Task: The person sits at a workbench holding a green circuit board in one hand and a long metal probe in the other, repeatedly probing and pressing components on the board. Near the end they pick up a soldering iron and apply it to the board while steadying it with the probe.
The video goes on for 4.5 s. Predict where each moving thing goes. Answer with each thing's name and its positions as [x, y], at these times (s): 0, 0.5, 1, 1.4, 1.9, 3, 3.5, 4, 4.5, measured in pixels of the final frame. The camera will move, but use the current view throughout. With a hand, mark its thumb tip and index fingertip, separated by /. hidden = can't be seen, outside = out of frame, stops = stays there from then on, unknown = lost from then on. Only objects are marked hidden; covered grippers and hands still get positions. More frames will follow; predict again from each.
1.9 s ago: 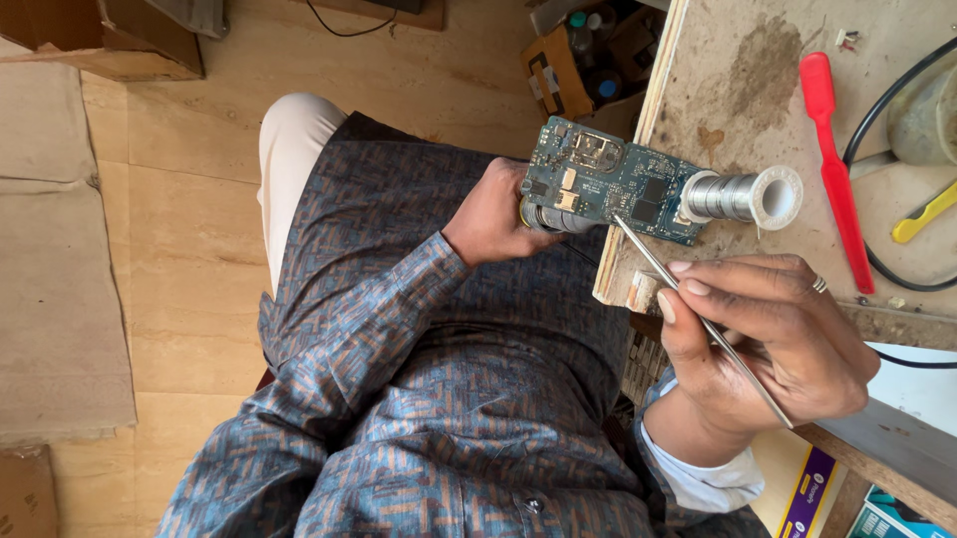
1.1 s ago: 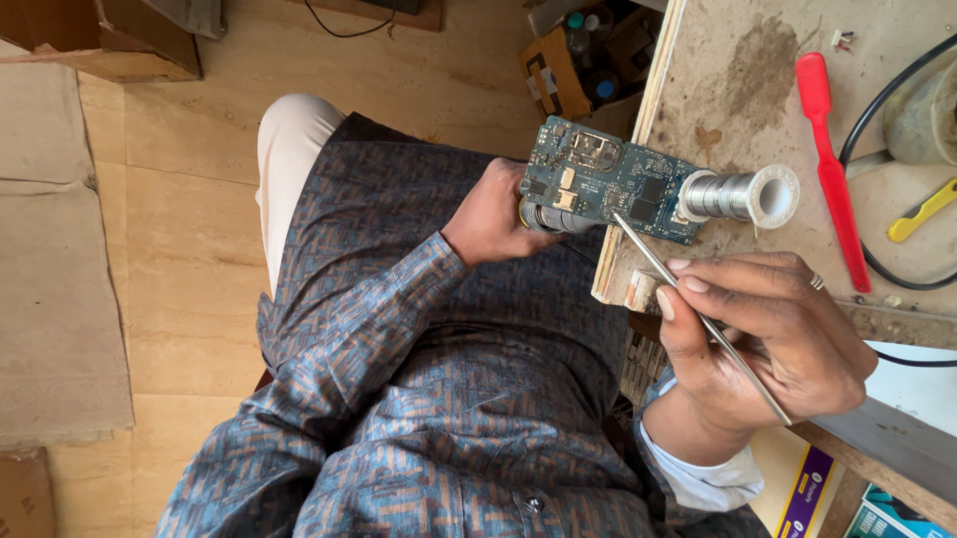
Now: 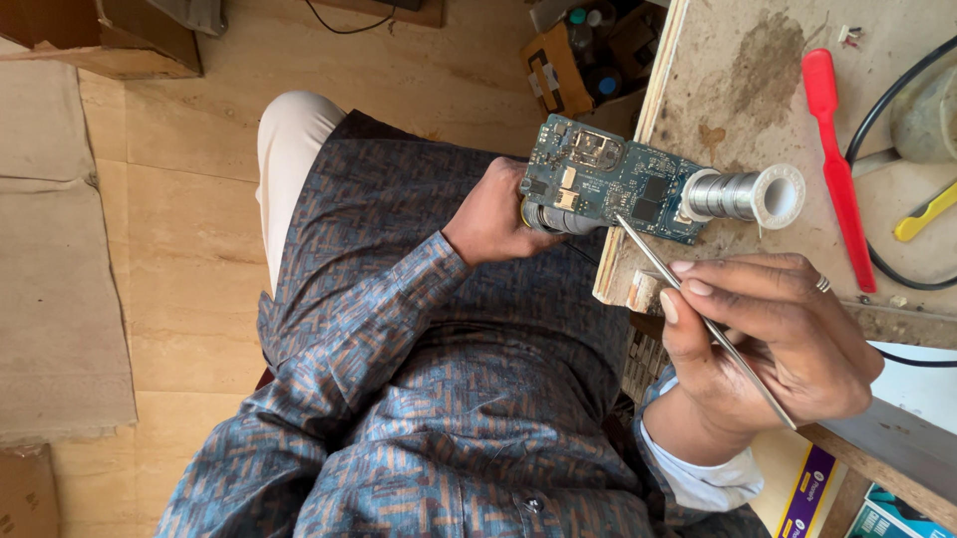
long metal tweezers: [706, 321] [692, 323] [669, 358] [672, 390] [652, 385] [631, 352] [638, 358] [631, 354] [633, 346]
gray hot air gun: [552, 217] [556, 226] [558, 260] [561, 281] [559, 290] [559, 281] [569, 289] [565, 288] [564, 282]
left hand: [568, 232]/[566, 201] [566, 241]/[566, 215] [568, 272]/[566, 248] [573, 296]/[571, 272] [566, 303]/[564, 281] [566, 293]/[566, 274] [575, 299]/[575, 281] [573, 299]/[572, 283] [573, 291]/[574, 274]
right hand: [668, 275]/[706, 277] [661, 287]/[692, 288] [642, 326]/[668, 326] [647, 360]/[672, 359] [628, 361]/[650, 359] [614, 332]/[630, 332] [621, 339]/[636, 339] [615, 337]/[629, 337] [618, 327]/[633, 327]

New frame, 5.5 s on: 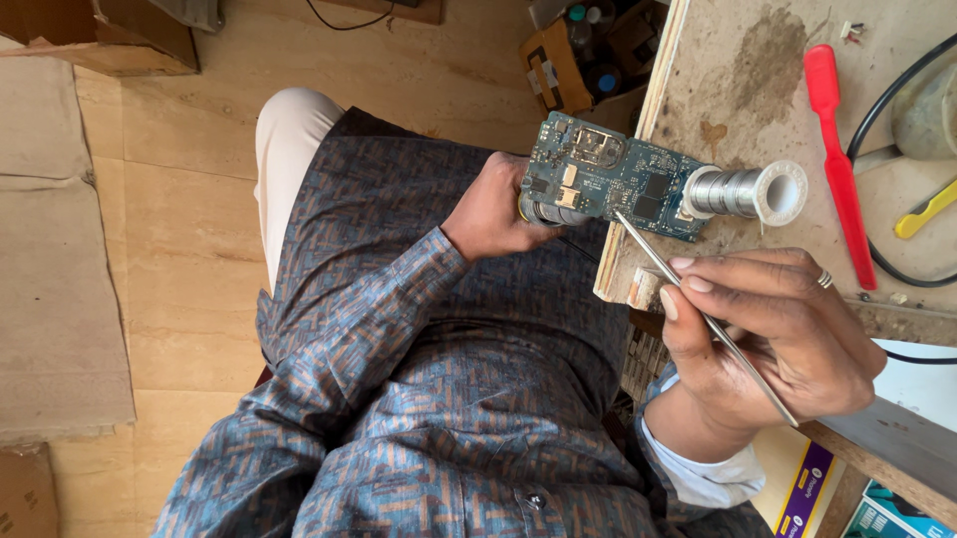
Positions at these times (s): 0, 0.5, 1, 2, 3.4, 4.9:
long metal tweezers: [707, 318] [709, 312] [700, 301] [677, 284] [660, 271] [681, 256]
gray hot air gun: [547, 211] [558, 214] [558, 211] [550, 205] [540, 199] [543, 189]
left hand: [560, 229]/[562, 201] [573, 231]/[576, 202] [571, 226]/[572, 200] [562, 220]/[563, 196] [553, 212]/[553, 191] [556, 202]/[557, 180]
right hand: [665, 272]/[701, 275] [674, 273]/[707, 274] [667, 264]/[696, 265] [645, 251]/[672, 252] [627, 238]/[657, 240] [645, 227]/[680, 226]

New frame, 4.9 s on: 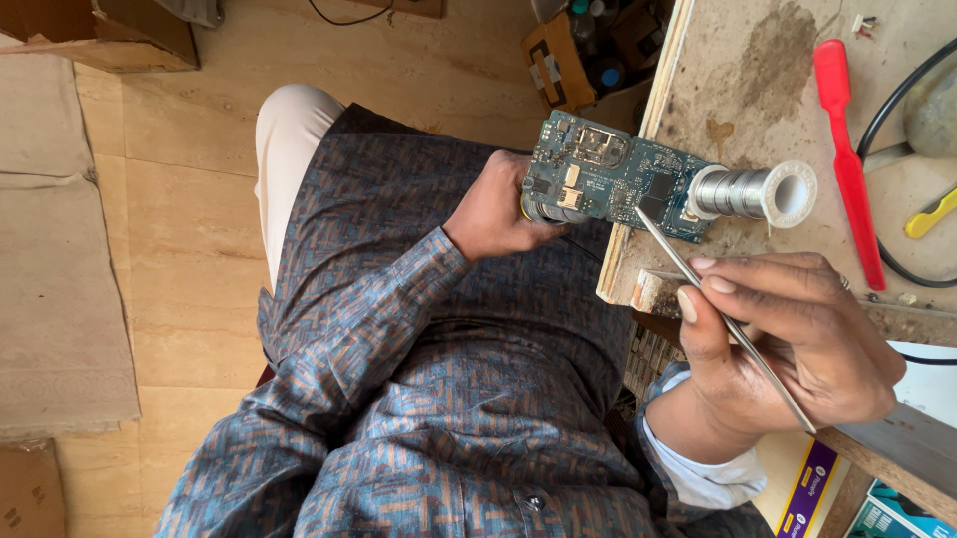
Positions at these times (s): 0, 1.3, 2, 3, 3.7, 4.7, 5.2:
long metal tweezers: [725, 318] [711, 303] [717, 293] [726, 292] [760, 322] [793, 359] [866, 391]
left hand: [564, 226]/[565, 201] [558, 213]/[558, 190] [565, 209]/[565, 184] [568, 212]/[572, 183] [569, 221]/[572, 191] [575, 231]/[575, 198] [589, 233]/[588, 202]
right hand: [680, 281]/[723, 277] [663, 273]/[712, 261] [667, 260]/[711, 254] [679, 256]/[722, 250] [699, 279]/[746, 275] [728, 304]/[782, 302] [779, 324]/[844, 313]

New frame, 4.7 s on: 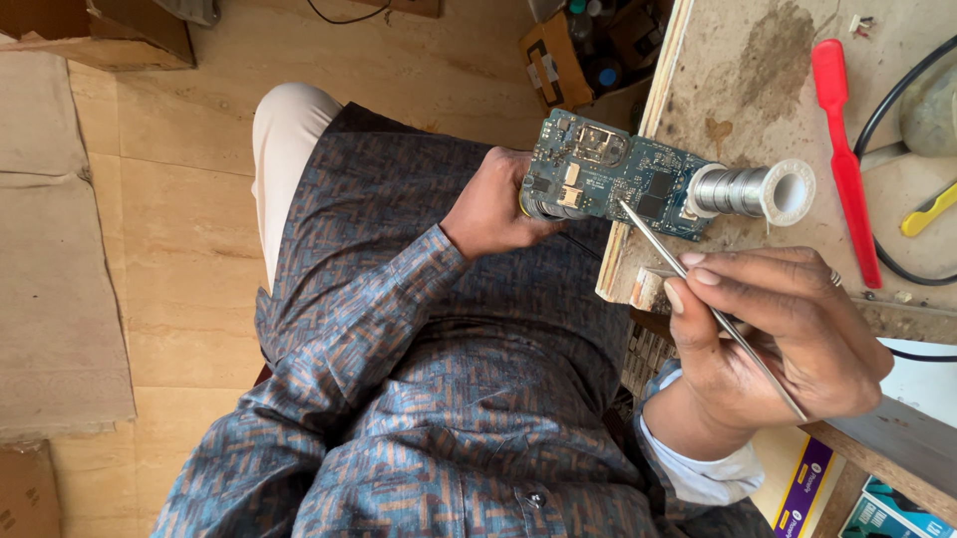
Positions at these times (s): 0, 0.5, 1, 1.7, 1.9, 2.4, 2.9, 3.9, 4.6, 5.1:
long metal tweezers: [713, 311] [753, 327] [807, 345] outside outside hidden hidden hidden hidden hidden
gray hot air gun: [543, 208] [551, 209] [558, 208] [569, 210] [573, 209] [605, 208] [652, 209] [683, 188] [712, 191] [717, 195]
left hand: [562, 222]/[562, 194] [573, 223]/[573, 197] [579, 222]/[580, 191] [589, 230]/[592, 190] [601, 230]/[604, 187] [645, 238]/[648, 183] [699, 245]/[707, 175] [770, 236]/[769, 148] [794, 243]/[792, 148] [817, 247]/[836, 143]
right hand: [667, 271]/[709, 271] [695, 281]/[743, 274] [736, 289]/[790, 283] [849, 333]/[914, 324] [950, 369]/outside unknown

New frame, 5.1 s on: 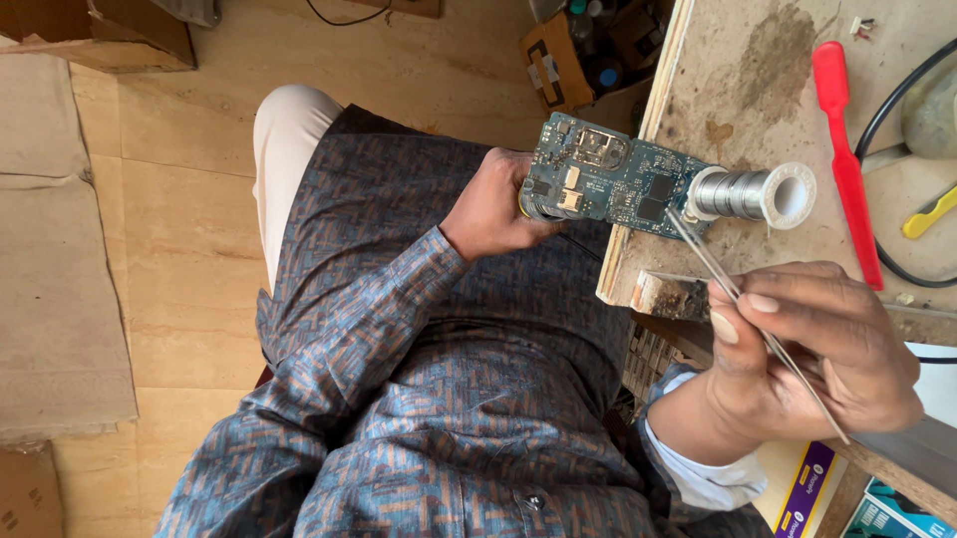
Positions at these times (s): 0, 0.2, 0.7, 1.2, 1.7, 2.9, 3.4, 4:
long metal tweezers: [758, 326] [834, 387] [721, 318] [724, 338] [780, 394] outside outside outside
gray hot air gun: [540, 208] [547, 209] [535, 201] [534, 201] [539, 201] [558, 211] [574, 214] [566, 211]
left hand: [564, 221]/[569, 194] [568, 225]/[573, 195] [553, 215]/[555, 189] [547, 217]/[549, 189] [556, 214]/[557, 188] [583, 232]/[583, 192] [601, 237]/[601, 195] [590, 232]/[593, 191]
right hand: [721, 306]/[775, 291] [779, 359]/[817, 334] [685, 288]/[705, 280] [676, 299]/[708, 290] [711, 330]/[748, 314] [812, 470]/[853, 485] outside [931, 469]/outside

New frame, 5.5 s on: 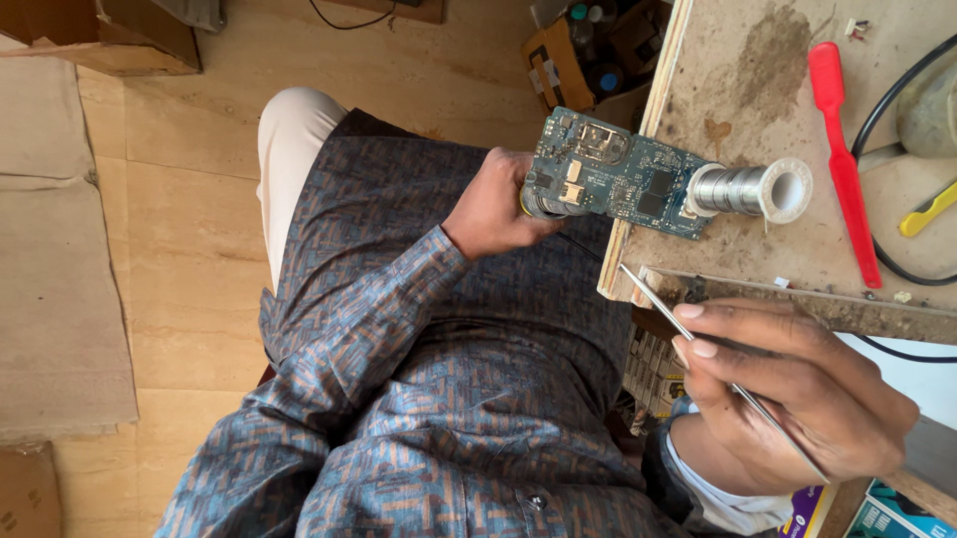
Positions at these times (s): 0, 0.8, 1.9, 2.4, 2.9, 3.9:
long metal tweezers: [724, 374] [706, 368] [723, 295] [702, 287] [697, 288] [706, 291]
right hand: [680, 332]/[709, 335] [668, 333]/[687, 335] [690, 267]/[731, 263] [673, 256]/[708, 259] stops

